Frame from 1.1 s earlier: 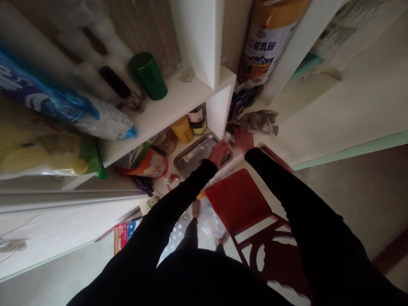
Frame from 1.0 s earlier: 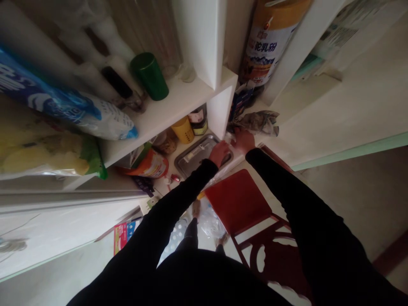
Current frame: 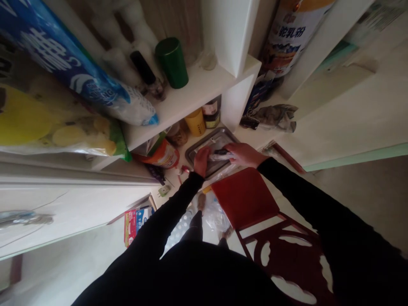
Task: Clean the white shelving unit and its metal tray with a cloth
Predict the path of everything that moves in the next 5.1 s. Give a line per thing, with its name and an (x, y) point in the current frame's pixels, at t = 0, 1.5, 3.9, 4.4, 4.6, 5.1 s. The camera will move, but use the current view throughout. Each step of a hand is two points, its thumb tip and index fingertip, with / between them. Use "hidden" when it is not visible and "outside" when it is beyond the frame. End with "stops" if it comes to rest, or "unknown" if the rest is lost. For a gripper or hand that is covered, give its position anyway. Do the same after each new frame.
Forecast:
bunch of dark pen-like tools: (249, 123) (250, 123) (213, 157) (215, 163) stops
left hand: (206, 150)/(210, 146) (205, 157)/(205, 152) (213, 172)/(203, 163) (214, 171)/(212, 163) (211, 170)/(205, 167) (218, 172)/(212, 157)
right hand: (231, 158)/(223, 152) (259, 132)/(258, 127) (223, 154)/(220, 152) (218, 153)/(212, 150) (214, 158)/(205, 147) (223, 143)/(219, 140)

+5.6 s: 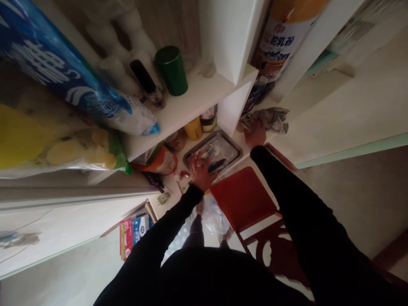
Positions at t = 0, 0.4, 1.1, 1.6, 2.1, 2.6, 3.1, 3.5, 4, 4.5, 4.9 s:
small silver scissors: (245, 125) (248, 124) (225, 152) stops
small brown round piece: (240, 128) (240, 128) (240, 128) (240, 129) (234, 135) (228, 141) (219, 140) hidden hidden hidden hidden
small metal nail clipper: hidden hidden hidden hidden hidden hidden hidden (250, 118) (250, 122) (247, 146) (240, 154)
right hand: (245, 128)/(249, 124) (251, 131)/(250, 132) (226, 156)/(227, 158) (238, 133)/(241, 129) unknown

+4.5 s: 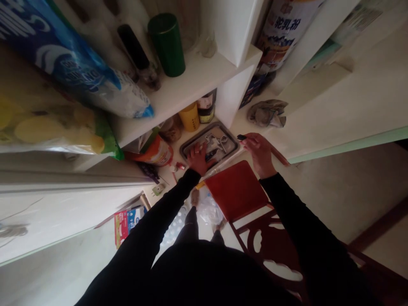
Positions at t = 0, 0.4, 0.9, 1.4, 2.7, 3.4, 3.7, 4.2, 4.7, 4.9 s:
small metal nail clipper: (244, 138) (237, 145) (236, 145) (234, 143) hidden hidden hidden hidden hidden hidden
small red and white tube: (180, 166) (180, 166) (180, 166) (180, 166) (180, 166) (184, 167) (184, 166) (187, 156) (203, 142) (204, 141)
left hand: (213, 158)/(204, 143) (213, 157)/(204, 143) (216, 159)/(205, 143) (215, 159)/(205, 143) (206, 185)/(211, 184) (182, 189)/(184, 185) (182, 187)/(184, 182) (182, 183)/(183, 179) (182, 180)/(183, 174) (181, 181)/(183, 175)
right hand: (241, 139)/(244, 137) (234, 147)/(238, 143) (234, 149)/(238, 142) (232, 145)/(232, 144) (209, 173)/(209, 167) (184, 166)/(185, 162) (186, 165)/(187, 162) (187, 158)/(186, 156) (207, 142)/(203, 142) (208, 141)/(203, 141)

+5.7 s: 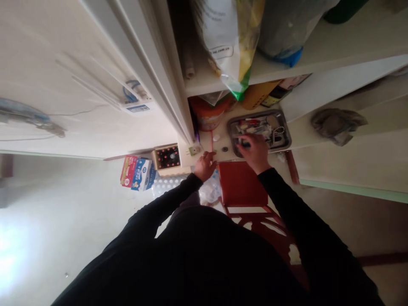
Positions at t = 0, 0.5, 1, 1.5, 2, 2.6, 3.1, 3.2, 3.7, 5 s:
small dark coin: (224, 150) (225, 150) (237, 128) (235, 128) hidden hidden hidden hidden hidden hidden
small white round cap: (216, 138) (216, 138) (216, 138) (216, 138) (220, 138) (207, 149) (200, 162) (200, 162) (198, 162) (221, 148)
thin red stick: (212, 142) (212, 142) (212, 142) (212, 142) (212, 142) (212, 142) (212, 142) (212, 142) (212, 142) (253, 122)
left hand: (212, 162)/(215, 155) (211, 161)/(212, 153) (210, 160)/(213, 152) (215, 149)/(211, 134) (223, 138)/(217, 142) (210, 153)/(205, 149) (202, 166)/(199, 162) (203, 166)/(200, 161) (199, 166)/(199, 160) (218, 154)/(220, 147)
right hand: (240, 142)/(238, 137) (225, 151)/(222, 149) (236, 131)/(234, 126) (235, 132)/(231, 127) (230, 139)/(227, 134) (221, 155)/(221, 147) (223, 147)/(219, 145) (230, 141)/(227, 138) (230, 138)/(229, 134) (256, 121)/(257, 126)

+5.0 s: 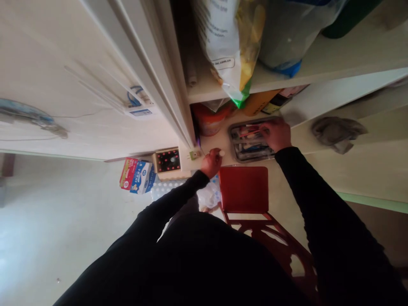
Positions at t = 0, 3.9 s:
rectangular metal tray: (258, 139) (294, 155)
thin red stick: (254, 128) (284, 137)
left hand: (219, 159)/(220, 152) (248, 172)/(237, 161)
right hand: (256, 128)/(257, 132) (334, 181)/(342, 178)

